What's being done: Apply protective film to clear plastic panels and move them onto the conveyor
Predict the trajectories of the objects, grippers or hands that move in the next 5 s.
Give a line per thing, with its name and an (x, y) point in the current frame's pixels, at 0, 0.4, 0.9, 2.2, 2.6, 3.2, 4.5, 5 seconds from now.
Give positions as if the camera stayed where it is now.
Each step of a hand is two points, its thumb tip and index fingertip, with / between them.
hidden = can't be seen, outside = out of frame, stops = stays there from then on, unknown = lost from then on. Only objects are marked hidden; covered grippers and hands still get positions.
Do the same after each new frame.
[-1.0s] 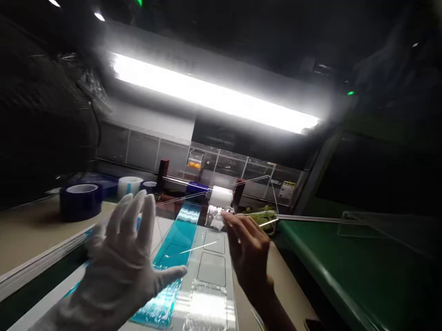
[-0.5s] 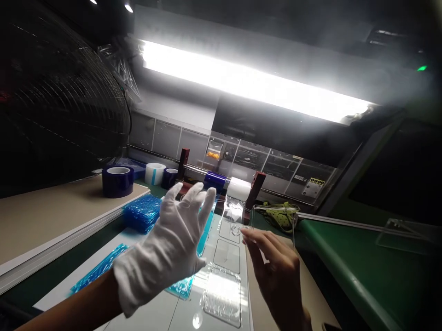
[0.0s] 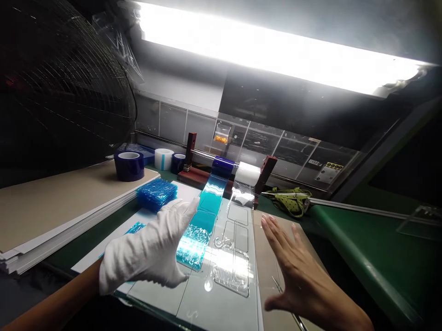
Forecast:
clear plastic panel: (199, 241) (189, 262) (198, 266) hidden hidden hidden outside (211, 315)
clear plastic panel: (266, 257) (240, 279) (237, 285) hidden hidden hidden hidden hidden
slim utility knife: (290, 307) (290, 307) (290, 307) (290, 307) (290, 307) (288, 311) hidden (308, 309)
left hand: (184, 267)/(197, 202) (192, 303)/(189, 223) (182, 286)/(208, 230) unknown
right hand: (264, 304)/(265, 223) (245, 322)/(249, 239) (258, 298)/(249, 228) outside outside (284, 301)/(271, 304) outside (283, 295)/(287, 286)

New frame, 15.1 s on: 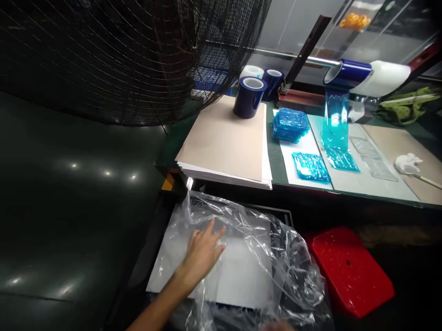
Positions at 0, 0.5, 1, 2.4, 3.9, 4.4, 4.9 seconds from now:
large clear plastic bag: (245, 262) (230, 265) hidden (211, 252) (193, 279) (197, 279) (201, 279)
left hand: (223, 247)/(223, 232) outside/(238, 298) unknown

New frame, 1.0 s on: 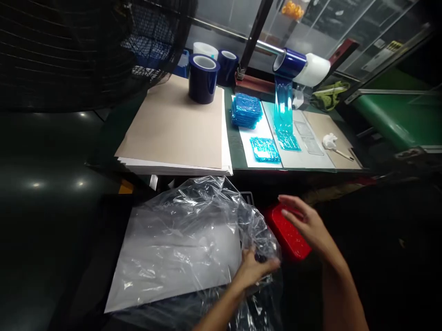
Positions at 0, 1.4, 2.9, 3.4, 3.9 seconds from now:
large clear plastic bag: hidden (175, 251) (150, 289) (159, 285) (166, 282)
right hand: (281, 212)/(278, 201) (210, 174)/(207, 170) (178, 242)/(182, 248) unknown

